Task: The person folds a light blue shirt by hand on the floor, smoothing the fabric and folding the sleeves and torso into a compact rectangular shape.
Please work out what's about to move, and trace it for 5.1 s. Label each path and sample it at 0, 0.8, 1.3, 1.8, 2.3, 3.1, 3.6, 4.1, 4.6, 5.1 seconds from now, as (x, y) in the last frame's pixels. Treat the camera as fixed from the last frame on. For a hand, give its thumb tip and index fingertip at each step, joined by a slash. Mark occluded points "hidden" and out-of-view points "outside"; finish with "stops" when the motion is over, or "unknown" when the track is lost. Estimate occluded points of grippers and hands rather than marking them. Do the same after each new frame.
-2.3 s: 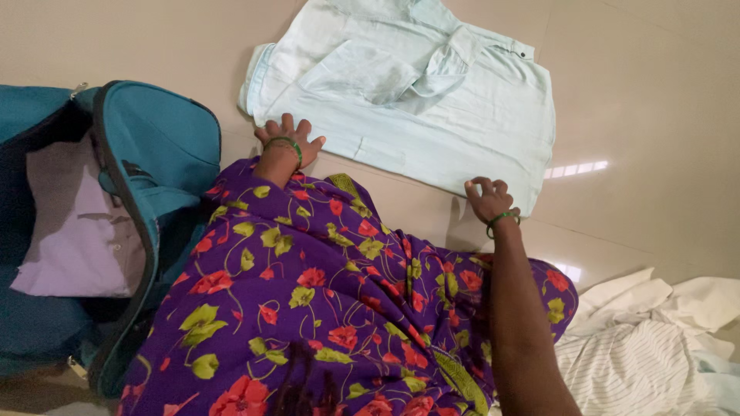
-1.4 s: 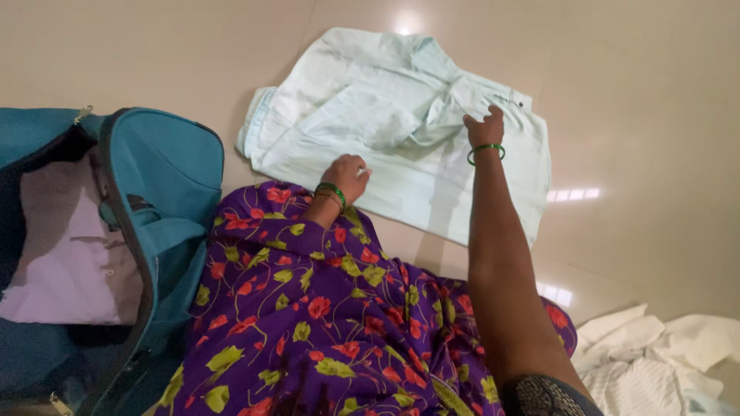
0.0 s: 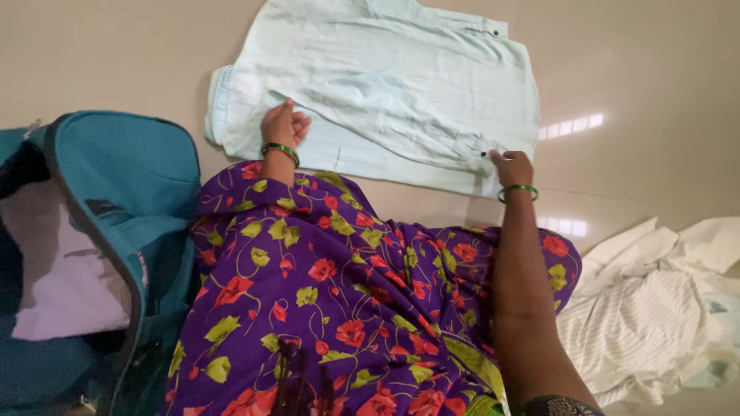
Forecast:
light blue shirt: (379, 90) (390, 90) (390, 87) (392, 92) (389, 89) (396, 101) (379, 92) stops
left hand: (288, 100)/(290, 106) (295, 91)/(304, 105) (303, 113)/(302, 117) (300, 133)/(294, 134) (276, 134)/(279, 128) (391, 145)/(395, 114) (335, 122)/(333, 89) (363, 140)/(368, 107) (369, 135)/(371, 104) (372, 134)/(376, 103)
right hand: (491, 151)/(506, 155) (524, 35)/(546, 2) (571, 103)/(573, 66) (525, 159)/(531, 154) (522, 167)/(529, 160) (416, 175)/(429, 143) (425, 154)/(444, 127) (366, 133)/(378, 104) (462, 133)/(488, 116) (421, 147)/(442, 121)

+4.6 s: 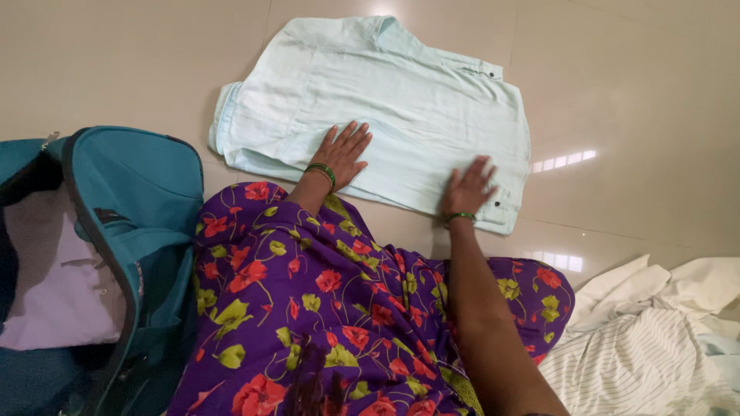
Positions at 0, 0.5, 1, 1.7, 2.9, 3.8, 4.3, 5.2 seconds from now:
light blue shirt: (377, 122) (378, 122) (382, 122) (388, 118) (393, 112) (384, 110) (383, 109) (389, 129)
left hand: (366, 163)/(371, 134) (369, 162)/(375, 134) (338, 146)/(330, 107) (334, 126)/(329, 108) (330, 116)/(329, 112) (356, 114)/(351, 116) (356, 113)/(352, 92) (329, 153)/(319, 116)
right hand: (455, 170)/(481, 156) (415, 179)/(437, 156) (481, 171)/(483, 161) (496, 198)/(511, 191) (513, 189)/(525, 184) (501, 193)/(508, 198) (505, 188)/(523, 182) (419, 194)/(441, 168)

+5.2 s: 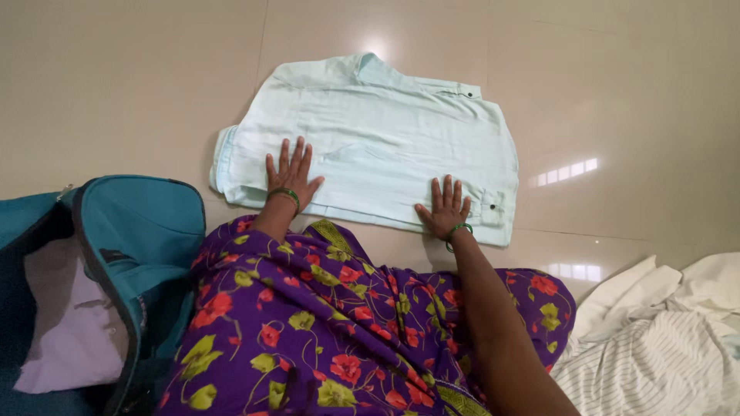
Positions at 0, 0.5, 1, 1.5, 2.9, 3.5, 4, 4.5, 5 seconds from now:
light blue shirt: (372, 150) (375, 153) (380, 150) (390, 153) (368, 150) (364, 153) (369, 152) stops
left hand: (323, 178)/(309, 144) (334, 227)/(326, 177) (324, 234)/(316, 181) (222, 182)/(304, 173) (306, 188)/(314, 179) (298, 194)/(326, 175) (311, 196)/(319, 171) (322, 192)/(327, 171) (318, 196)/(313, 165)
right hand: (417, 207)/(436, 179) (417, 206)/(437, 179) (418, 206)/(438, 179) (421, 206)/(440, 179) (404, 186)/(422, 164) (408, 187)/(422, 163) (406, 195)/(432, 173) stops

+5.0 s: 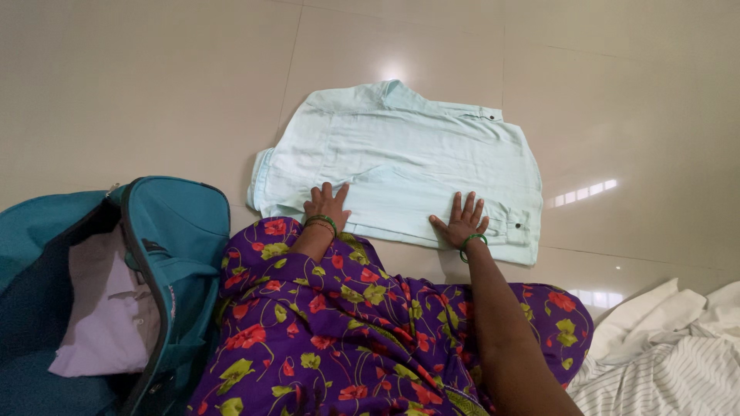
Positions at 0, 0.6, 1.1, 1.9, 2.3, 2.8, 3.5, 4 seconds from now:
left hand: (349, 213)/(345, 183) (342, 212)/(336, 182) (340, 215)/(336, 189) (346, 217)/(348, 192) (334, 216)/(344, 195) (339, 230)/(346, 195) (334, 230)/(344, 198) (337, 221)/(344, 194)
right hand: (430, 219)/(460, 194) (431, 220)/(460, 193) (430, 220)/(460, 193) (428, 224)/(456, 198) (422, 228)/(452, 200) stops

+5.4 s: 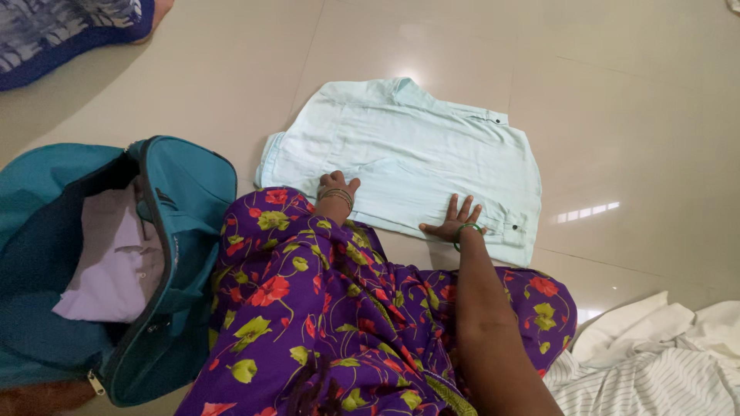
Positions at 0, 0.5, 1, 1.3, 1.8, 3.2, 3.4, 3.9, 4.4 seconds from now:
light blue shirt: (405, 169) (405, 169) (405, 169) (405, 169) (411, 164) (421, 177) (418, 189) (418, 197) (412, 193)
left hand: (340, 210)/(351, 183) (340, 208)/(348, 186) (341, 207)/(345, 189) (349, 206)/(348, 194) (365, 159)/(367, 134) (327, 119)/(329, 114) (309, 165)/(318, 164) (322, 162)/(307, 153) (319, 164)/(308, 140)
right hand: (419, 228)/(454, 197) (419, 229)/(454, 200) (423, 239)/(456, 206) (434, 226)/(457, 213) (413, 173)/(423, 147) (533, 184)/(529, 188) (526, 227)/(520, 227) (561, 203)/(560, 203) (533, 224)/(543, 225)

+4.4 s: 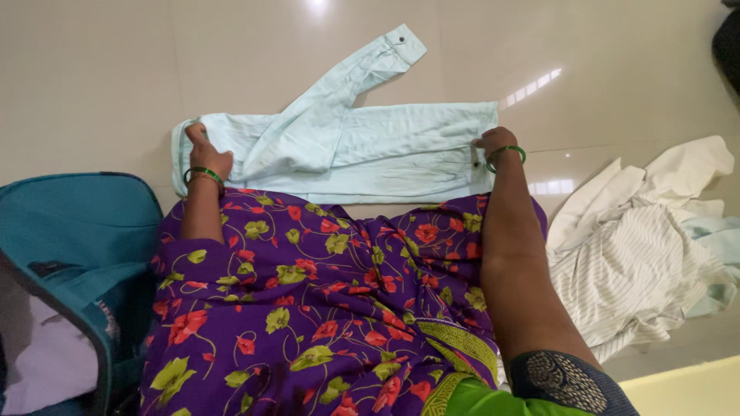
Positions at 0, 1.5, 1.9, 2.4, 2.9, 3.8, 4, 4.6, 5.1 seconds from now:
left hand: (227, 152)/(201, 130) (197, 120)/(172, 110) (201, 120)/(169, 103) (202, 115)/(163, 98) (199, 120)/(174, 104) (213, 137)/(220, 129) (212, 140)/(219, 131) (234, 137)/(219, 130) (257, 152)/(231, 107)
right hand: (471, 141)/(481, 138) (465, 162)/(465, 159) (464, 160)/(473, 167) (496, 119)/(492, 118) (479, 119)/(485, 140) (394, 97)/(388, 66) (375, 85)/(372, 73) (396, 242)/(363, 266) (253, 154)/(253, 126)

